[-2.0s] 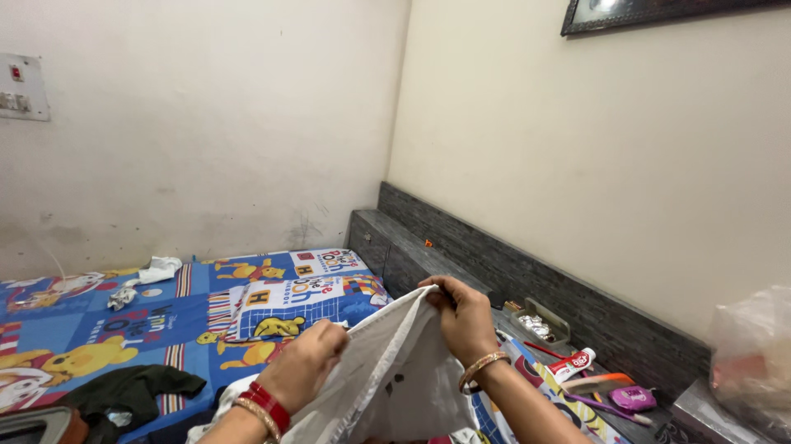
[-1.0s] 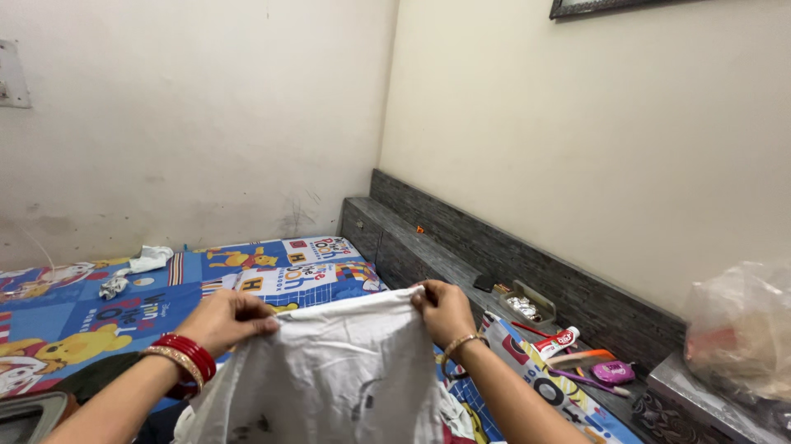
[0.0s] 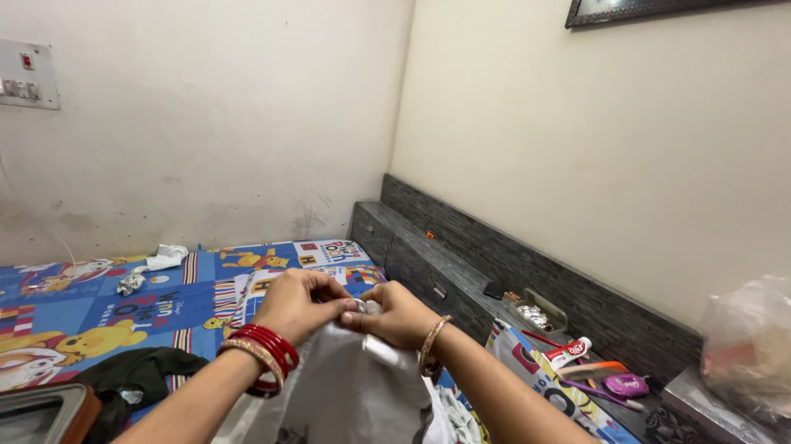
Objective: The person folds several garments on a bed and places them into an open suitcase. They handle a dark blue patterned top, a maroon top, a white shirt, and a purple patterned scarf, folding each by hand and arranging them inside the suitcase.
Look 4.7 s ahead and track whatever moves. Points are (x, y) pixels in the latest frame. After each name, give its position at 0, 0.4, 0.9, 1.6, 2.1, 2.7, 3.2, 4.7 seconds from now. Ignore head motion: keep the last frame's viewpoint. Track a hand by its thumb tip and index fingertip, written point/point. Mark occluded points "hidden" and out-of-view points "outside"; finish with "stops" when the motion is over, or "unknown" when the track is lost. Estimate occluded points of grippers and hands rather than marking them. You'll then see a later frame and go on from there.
white shirt with grey leaf print: (352, 388) (366, 374) (376, 371) (376, 380) (320, 390) (283, 384) (272, 380) (226, 376)
left hand: (347, 307)/(341, 305) (325, 355)/(291, 365) (299, 367)/(304, 342) (285, 381)/(290, 373) (190, 312)/(202, 314) (150, 349)/(174, 340) (122, 399)/(128, 384) (68, 411)/(85, 395)
right hand: (343, 322)/(351, 318) (379, 294)/(377, 291) (402, 282)/(411, 277) (410, 297)/(418, 289) (390, 316)/(400, 308) (344, 293)/(356, 286) (313, 288)/(320, 276) (316, 328)/(319, 315)

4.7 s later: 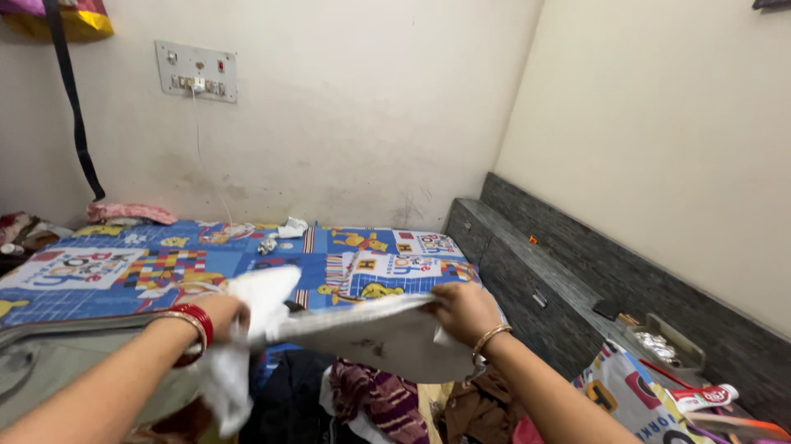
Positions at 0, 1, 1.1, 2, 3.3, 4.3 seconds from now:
white shirt with grey leaf print: (346, 333) (455, 390) (457, 387) (442, 401) (434, 443) (410, 437)
left hand: (233, 336)/(243, 327) (483, 335)/(480, 334) (489, 334)/(484, 336) (644, 433)/(631, 436) (292, 398)/(293, 387) outside/(281, 416)
right hand: (427, 304)/(429, 293) (494, 400)/(493, 378) (508, 394)/(510, 394) (609, 396)/(598, 382) outside/(358, 433) (389, 432)/(395, 420)

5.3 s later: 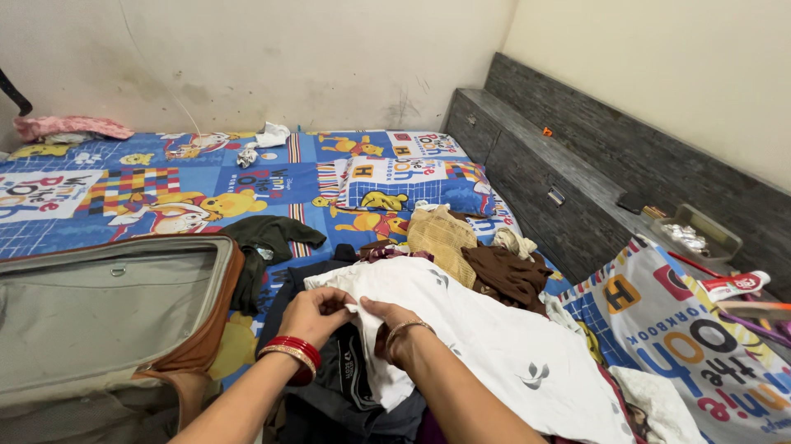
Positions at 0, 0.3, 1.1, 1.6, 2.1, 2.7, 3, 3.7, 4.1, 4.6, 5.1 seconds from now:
white shirt with grey leaf print: (470, 339) (470, 330) (476, 326) (486, 337) (460, 330) (437, 329) (445, 328) (454, 319) (451, 314) (437, 292) (427, 291)
left hand: (351, 311)/(350, 306) (347, 311)/(345, 305) (357, 296)/(360, 288) (369, 300)/(358, 282) (314, 310)/(325, 327) (324, 323)/(337, 317) (321, 321)/(326, 330) (341, 312)/(336, 320) (347, 311)/(343, 301) (336, 259)/(332, 255) (327, 226)/(325, 236)
right hand: (364, 301)/(373, 315) (373, 295)/(375, 281) (373, 287)/(373, 276) (385, 282)/(386, 279) (375, 362)/(375, 358) (329, 308)/(343, 293) (355, 293)/(364, 294) (388, 307)/(364, 291) (368, 299)/(379, 282) (350, 256)/(357, 241) (334, 250)/(331, 230)

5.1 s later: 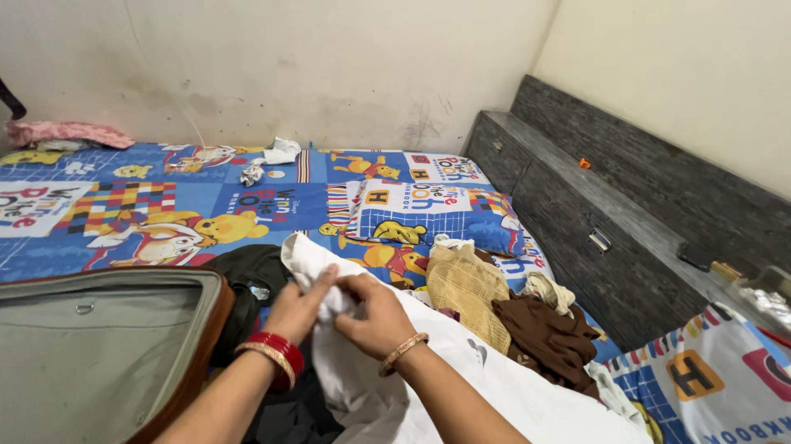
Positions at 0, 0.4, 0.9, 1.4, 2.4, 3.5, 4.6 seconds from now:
white shirt with grey leaf print: (457, 376) (461, 391) (461, 405) (475, 428) outside (488, 440) (448, 403)
left hand: (332, 277)/(330, 286) (295, 302)/(287, 318) (314, 384)/(315, 394) outside outside (334, 365)/(324, 375) (297, 335)/(307, 319)
right hand: (339, 317)/(337, 287) (349, 346)/(346, 322) (382, 397)/(380, 378) outside outside (462, 330)/(468, 341) (379, 386)/(400, 342)

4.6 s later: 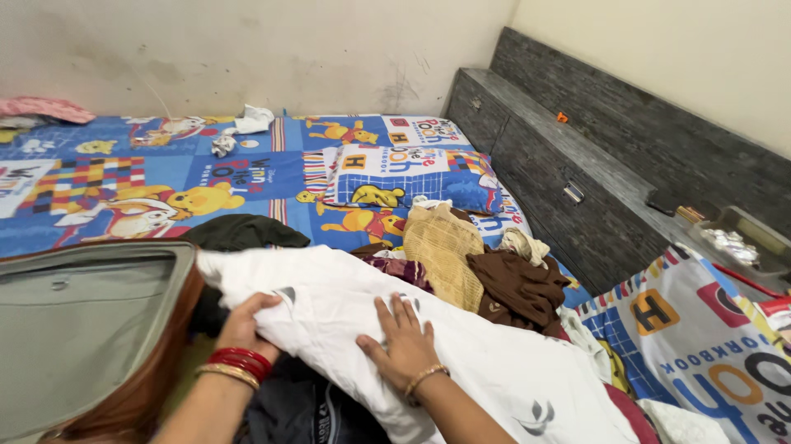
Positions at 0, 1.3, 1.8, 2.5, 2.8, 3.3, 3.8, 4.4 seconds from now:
white shirt with grey leaf print: (426, 352) (403, 384) (374, 378) (345, 363) (357, 361) (424, 370) (449, 413) (352, 406)
left hand: (277, 297)/(288, 283) (302, 354)/(293, 340) (299, 388)/(301, 331) (242, 367)/(268, 287) (274, 361)/(300, 288) outside/(440, 399) (398, 442)/(360, 390) (282, 370)/(291, 343)
right hand: (359, 340)/(379, 299) (453, 365)/(469, 354) (385, 315)/(406, 292) (378, 219)/(386, 220) (391, 226)/(409, 231) (446, 322)/(475, 286) (504, 383)/(530, 365) (431, 386)/(443, 346)

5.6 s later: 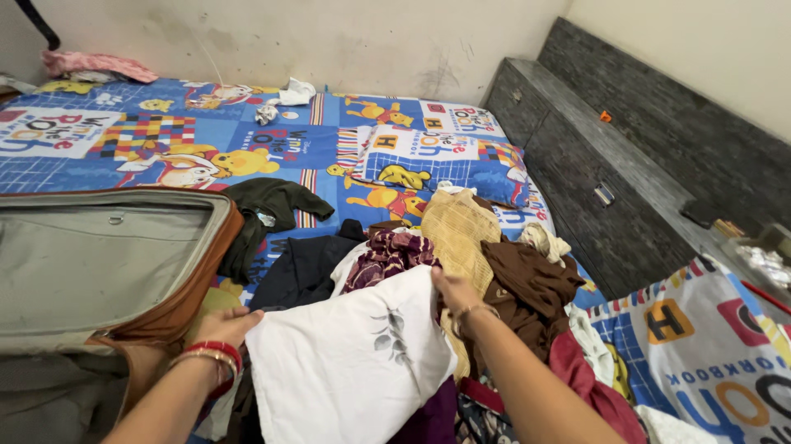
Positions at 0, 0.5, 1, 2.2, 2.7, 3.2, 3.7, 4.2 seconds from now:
white shirt with grey leaf print: (346, 364) (350, 367) (357, 368) (361, 361) (368, 362) (328, 352) (140, 285) (9, 330)
left hand: (262, 312)/(256, 314) (267, 387)/(268, 405) (278, 410)/(270, 418) (293, 404)/(243, 405) (305, 413)/(253, 400) (265, 360)/(227, 361) outside/(121, 400) outside
right hand: (434, 269)/(432, 293) (439, 355)/(440, 350) (462, 345)/(465, 345) (460, 321)/(449, 343) (443, 331)/(433, 331) (367, 311)/(353, 312) (194, 192)/(186, 195) (114, 302)/(113, 285)

